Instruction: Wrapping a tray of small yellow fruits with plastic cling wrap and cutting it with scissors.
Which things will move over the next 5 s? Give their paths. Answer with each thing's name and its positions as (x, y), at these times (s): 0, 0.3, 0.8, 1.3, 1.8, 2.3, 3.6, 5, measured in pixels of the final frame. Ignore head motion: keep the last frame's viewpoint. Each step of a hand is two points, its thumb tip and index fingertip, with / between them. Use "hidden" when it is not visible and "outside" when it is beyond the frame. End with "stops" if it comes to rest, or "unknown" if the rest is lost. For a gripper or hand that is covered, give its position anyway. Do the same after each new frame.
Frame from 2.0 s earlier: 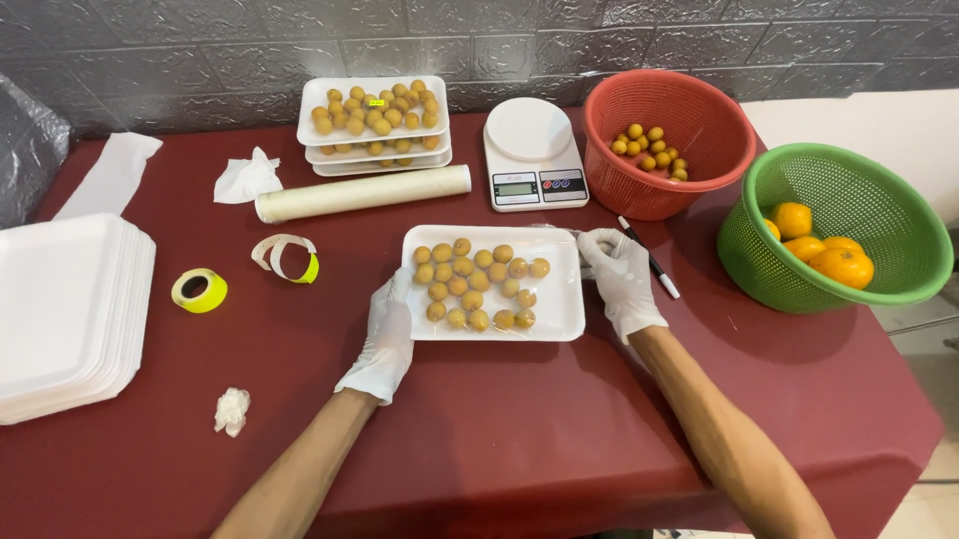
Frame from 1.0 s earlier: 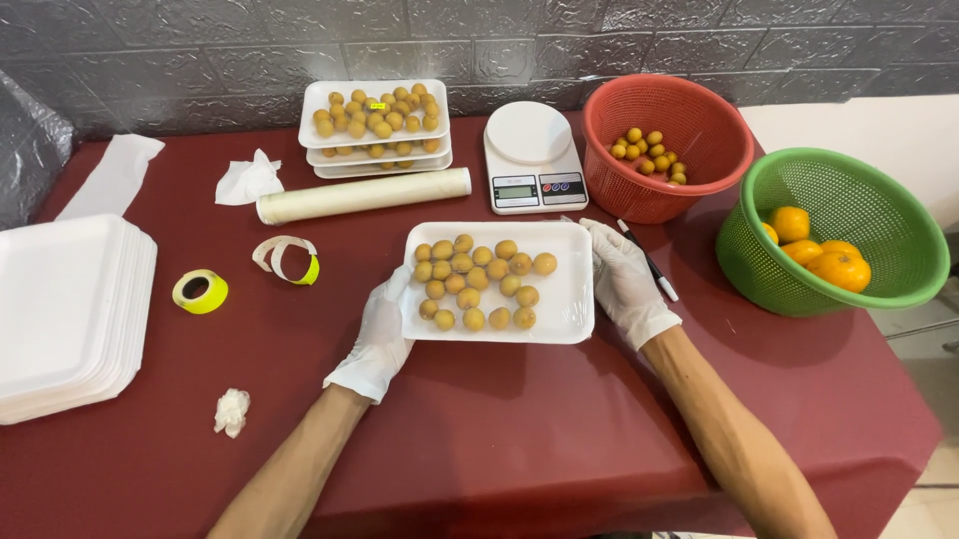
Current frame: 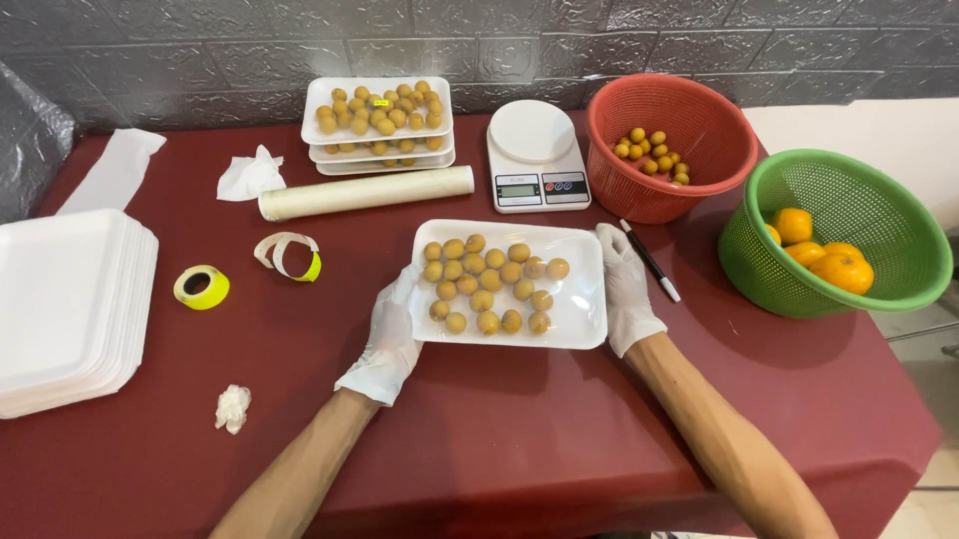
white foam tray of small yellow fruits in cling wrap: (508, 283) (506, 281) (504, 288) (492, 279) (489, 269) (463, 259) (470, 255) (459, 248)
left hand: (416, 261)/(436, 264) (415, 261)/(433, 265) (412, 266)/(430, 268) (404, 265)/(422, 268) (403, 264)/(420, 265) (378, 259)/(397, 262) (379, 261)/(396, 263) (374, 262)/(390, 264)
right hand: (598, 236)/(598, 243) (567, 234)/(561, 231) (582, 232)/(572, 234) (572, 242)/(559, 241) (576, 222)/(546, 219) (546, 273)/(560, 267) (554, 263)/(552, 248) (562, 250)/(543, 248)

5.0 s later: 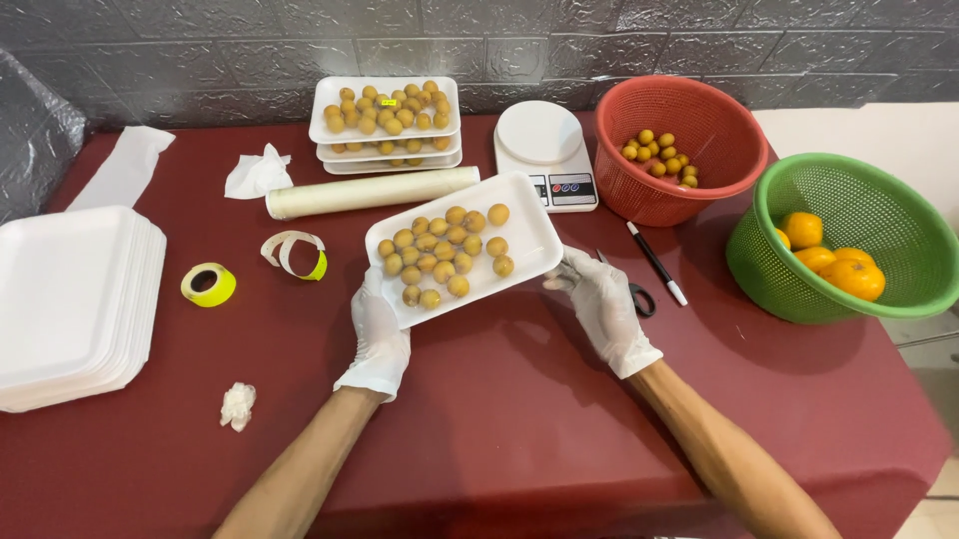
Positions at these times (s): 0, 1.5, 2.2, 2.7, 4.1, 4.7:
white foam tray of small yellow fruits in cling wrap: (465, 249) (472, 257) (496, 274) (495, 273) (493, 260) (485, 273)
left hand: (379, 262)/(395, 264) (389, 259)/(406, 261) (401, 268)/(418, 269) (406, 265)/(423, 267) (380, 278)/(393, 282) (374, 309)/(386, 311)
right hand: (569, 252)/(549, 250) (590, 234)/(571, 236) (580, 248)/(579, 259) (574, 240)/(567, 234) (577, 239)/(558, 219) (571, 249)/(551, 234)

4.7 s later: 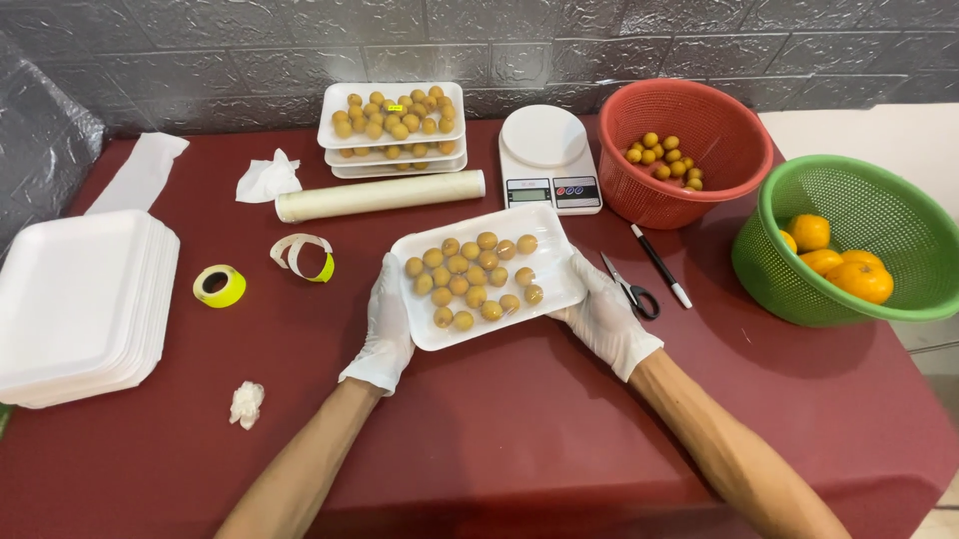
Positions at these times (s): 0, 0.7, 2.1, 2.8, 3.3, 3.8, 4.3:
white foam tray of small yellow fruits in cling wrap: (487, 277) (486, 280) (514, 300) (500, 293) (500, 295) (505, 296) (513, 293)
left hand: (377, 313)/(389, 315) (384, 313)/(393, 315) (398, 313)/(403, 313) (407, 309)/(411, 308) stops
right hand: (572, 254)/(552, 238) (565, 258)/(552, 242) (584, 244)/(578, 243) (605, 228)/(557, 242) (590, 239)/(566, 251) (586, 240)/(588, 266) (605, 239)/(605, 263)

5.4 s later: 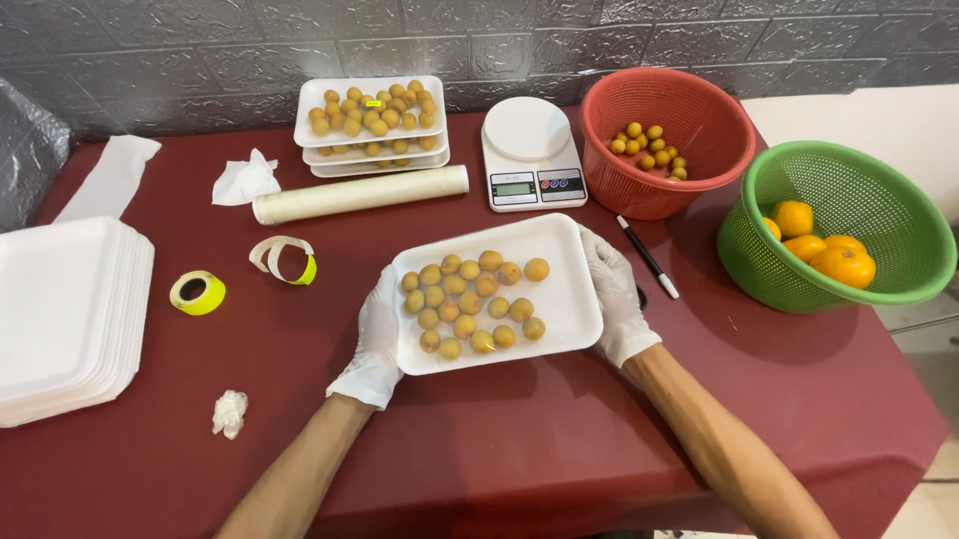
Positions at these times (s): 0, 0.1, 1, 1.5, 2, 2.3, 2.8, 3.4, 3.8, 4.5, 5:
white foam tray of small yellow fruits in cling wrap: (498, 292) (487, 288) (491, 300) (472, 280) (464, 269) (465, 271) (471, 276) (470, 280) (475, 288) (495, 299) (497, 301)
right hand: (566, 233)/(571, 258) (587, 221)/(543, 221) (557, 235)/(537, 232) (572, 230)/(544, 234) (567, 249)/(568, 273) (552, 254)/(539, 247) (550, 259)/(557, 232) (567, 249)/(556, 256) (549, 252)/(534, 259) (568, 222)/(537, 229) (569, 230)/(537, 220)

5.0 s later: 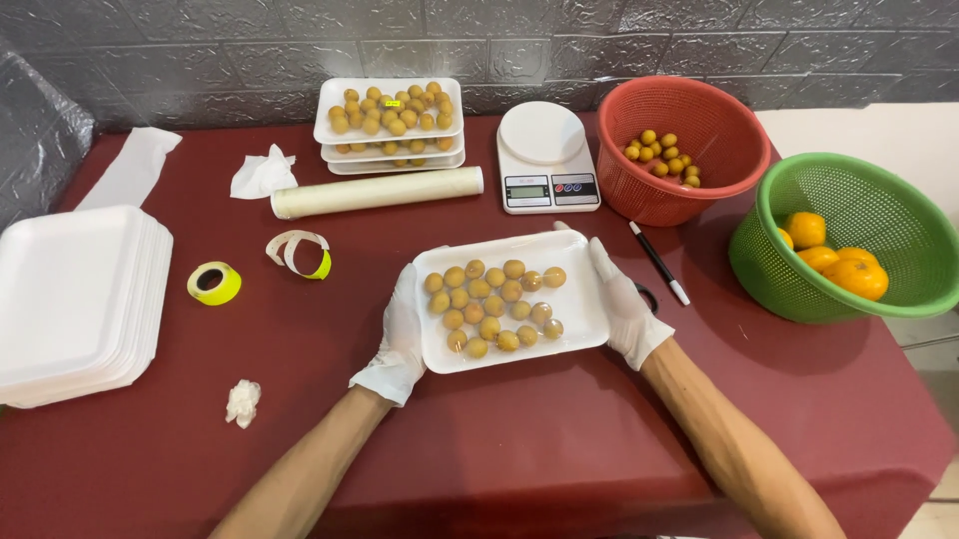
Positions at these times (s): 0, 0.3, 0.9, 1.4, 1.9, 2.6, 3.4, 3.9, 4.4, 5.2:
white foam tray of small yellow fruits in cling wrap: (509, 299) (509, 301) (509, 301) (517, 280) (523, 272) (506, 307) (511, 289) (533, 302) (505, 293) (510, 292)
left hand: (426, 314)/(419, 286) (425, 318)/(417, 286) (455, 257)/(439, 220) (460, 261)/(442, 220) (434, 205)/(480, 235) (414, 246)/(447, 241) (414, 247)/(444, 250) (441, 275)/(475, 270) (412, 253)/(440, 255) (416, 254)/(444, 257)
right hand: (585, 231)/(552, 220) (585, 232)/(549, 224) (580, 238)/(550, 227) (598, 233)/(565, 220) (600, 238)/(570, 222) (571, 226)/(534, 246) (616, 223)/(552, 232) (636, 240)/(596, 231) (617, 229)/(578, 219) (586, 249)/(568, 260)

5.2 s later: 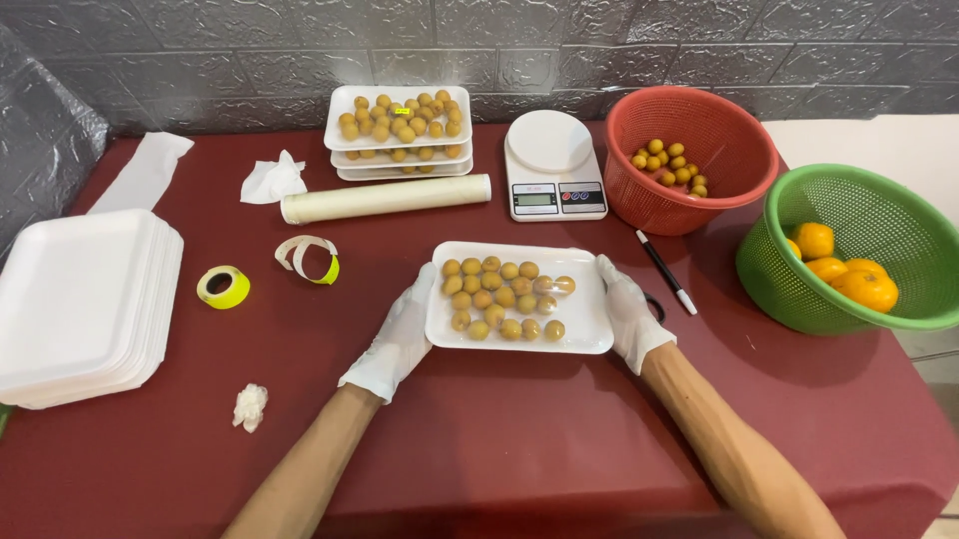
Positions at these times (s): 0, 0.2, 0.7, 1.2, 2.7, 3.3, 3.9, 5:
white foam tray of small yellow fruits in cling wrap: (520, 298) (520, 294) (504, 288) (490, 283) stops
left hand: (428, 258)/(454, 262) (431, 261)/(454, 262) (424, 262)/(443, 262) (411, 262)/(424, 259) (400, 256)/(378, 230) (384, 253)/(359, 221) (388, 254)/(367, 220) (318, 240)/(309, 270)
right hand: (597, 256)/(578, 267) (591, 249)/(571, 260) (596, 246)/(587, 240) (565, 272)/(572, 248) (581, 266)/(577, 245) (639, 258)/(636, 243) (627, 247)/(626, 242) (648, 246)/(637, 235)

